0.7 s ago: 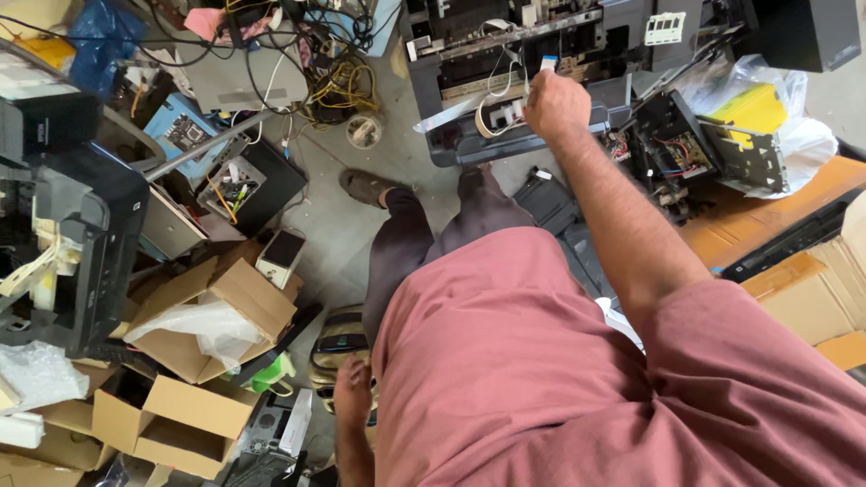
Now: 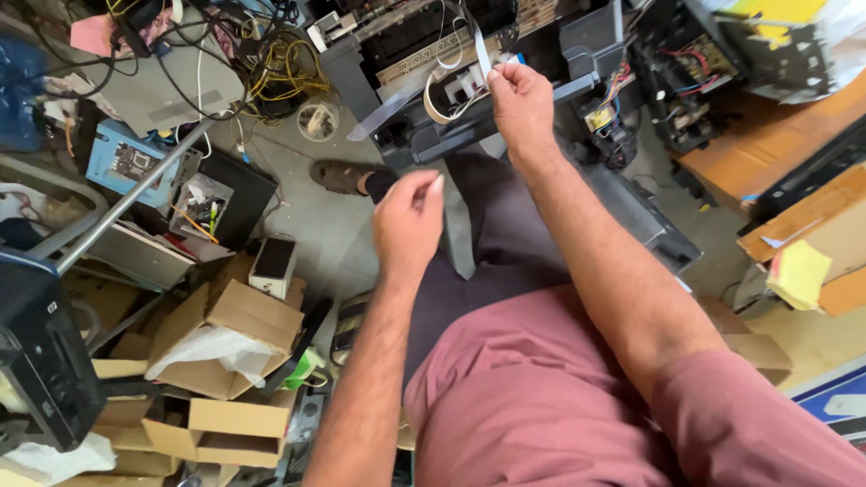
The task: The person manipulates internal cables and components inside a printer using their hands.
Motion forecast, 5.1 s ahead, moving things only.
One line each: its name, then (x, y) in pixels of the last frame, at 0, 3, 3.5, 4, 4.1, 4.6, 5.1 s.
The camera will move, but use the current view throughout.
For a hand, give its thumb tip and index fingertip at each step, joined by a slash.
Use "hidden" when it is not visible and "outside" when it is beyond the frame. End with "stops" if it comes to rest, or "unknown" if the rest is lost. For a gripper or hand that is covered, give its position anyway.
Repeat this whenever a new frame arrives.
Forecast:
white flat ribbon cable: (483, 54) (496, 33) (493, 36) (506, 35) (507, 35) (512, 38) (512, 42)
left hand: (437, 184)/(431, 176) (484, 22)/(483, 44) (485, 26)/(484, 47) (495, 31)/(495, 40) (495, 32)/(494, 40) (498, 38)/(497, 45) (496, 44)/(492, 47)

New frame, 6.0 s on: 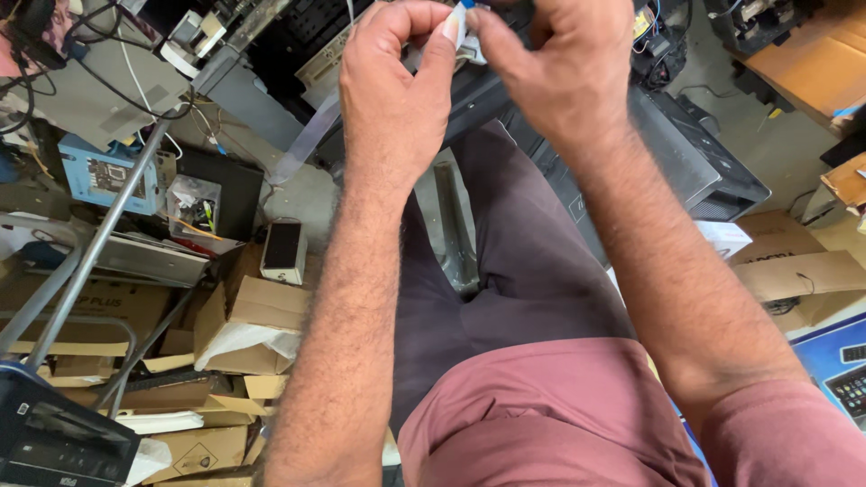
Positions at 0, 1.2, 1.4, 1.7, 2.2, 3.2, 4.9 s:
white flat ribbon cable: (453, 24) (452, 57) (454, 60) (458, 67) (444, 84) (456, 60) (459, 84)
small blue plastic tab: (467, 4) (457, 44) (458, 47) (461, 57) (461, 77) (463, 42) (460, 72)
left hand: (452, 25)/(447, 27) (441, 54)/(443, 48) (446, 57)/(446, 55) (449, 69)/(447, 61) (438, 76)/(439, 67) (445, 53)/(448, 53) (449, 83)/(449, 74)
right hand: (482, 17)/(514, 22) (483, 49)/(476, 34) (479, 54)/(478, 39) (480, 63)/(477, 57) (515, 43)/(536, 46) (489, 62)/(488, 45) (480, 69)/(498, 81)

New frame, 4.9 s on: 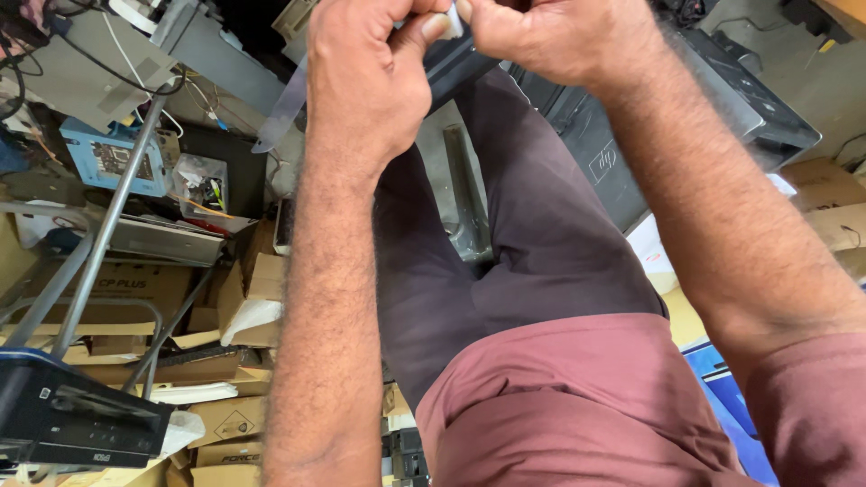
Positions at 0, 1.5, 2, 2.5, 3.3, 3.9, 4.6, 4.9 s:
white flat ribbon cable: (453, 22) outside hidden hidden hidden hidden hidden hidden
small blue plastic tab: (453, 5) outside (444, 12) outside outside outside outside outside
left hand: (440, 19)/(438, 7) (436, 12)/(430, 14) (432, 14)/(426, 7) (431, 1)/outside (446, 1)/outside outside outside (435, 2)/outside
right hand: (477, 2)/(500, 15) (465, 4)/outside outside outside (482, 5)/(483, 7) unknown

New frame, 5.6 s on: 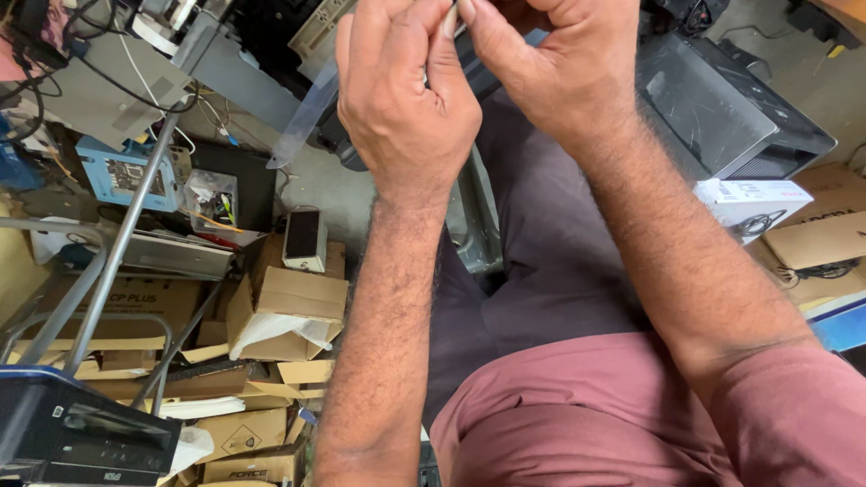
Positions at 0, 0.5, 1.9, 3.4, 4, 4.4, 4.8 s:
small blue plastic tab: hidden hidden hidden (437, 7) outside outside (444, 9)
left hand: (450, 13)/outside (458, 19)/(457, 5) outside (413, 10)/outside (422, 6)/outside (434, 18)/outside (420, 19)/(422, 2)
right hand: (476, 10)/(474, 5) (483, 12)/(481, 21) outside (457, 15)/(451, 6) (455, 2)/(450, 1) (462, 4)/(456, 4) (460, 9)/(449, 9)

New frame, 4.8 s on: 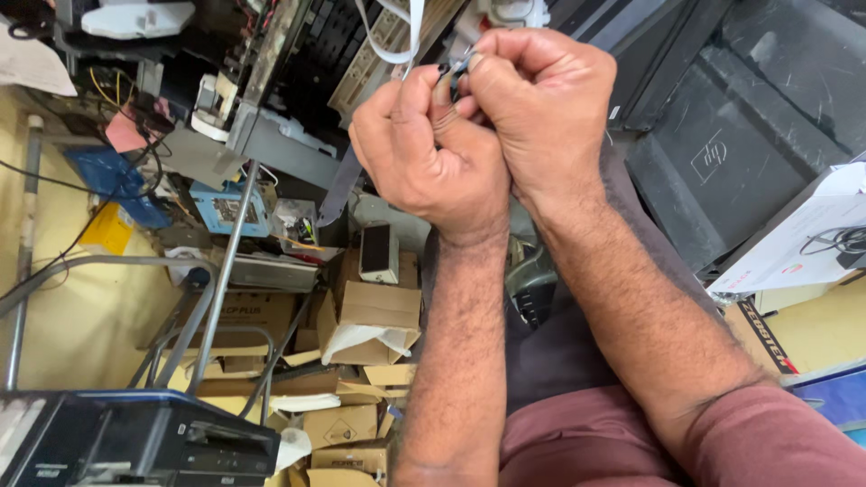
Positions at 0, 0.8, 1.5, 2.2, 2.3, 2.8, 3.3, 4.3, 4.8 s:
small blue plastic tab: (463, 61) (611, 27) outside outside outside outside outside outside outside
left hand: (437, 79)/(434, 64) (409, 212)/(343, 182) outside outside outside outside outside outside outside
right hand: (483, 54)/(470, 57) (662, 30)/(642, 27) outside outside outside outside outside outside (385, 410)/(412, 362)

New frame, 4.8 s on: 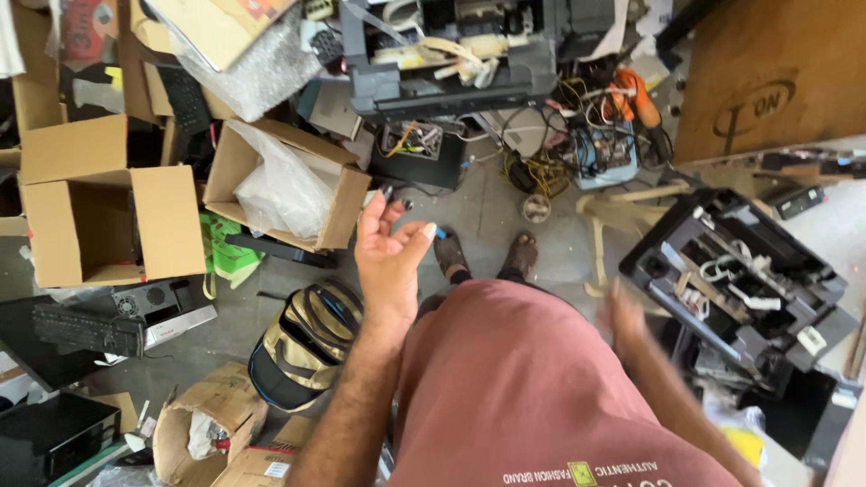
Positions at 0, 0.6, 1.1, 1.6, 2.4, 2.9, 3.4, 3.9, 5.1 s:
small blue plastic tab: (440, 233) (453, 232) (489, 245) (492, 243) (553, 202) (559, 200) (577, 192) (582, 194) (578, 186)
left hand: (429, 232)/(388, 189) (440, 231)/(392, 184) (477, 244)/(431, 188) (464, 245)/(426, 203) (424, 397)/(424, 410) (242, 354)/(318, 267) (381, 332)/(380, 337) (414, 374)/(400, 385) (378, 345)/(377, 350)
right hand: (602, 276)/(593, 286) (679, 303)/(668, 295) (511, 249)/(509, 235) (503, 247)/(501, 245) (560, 201)/(553, 203) (568, 201)/(561, 201) (585, 195)/(579, 196) (589, 194)/(583, 195) (585, 187)/(581, 191)

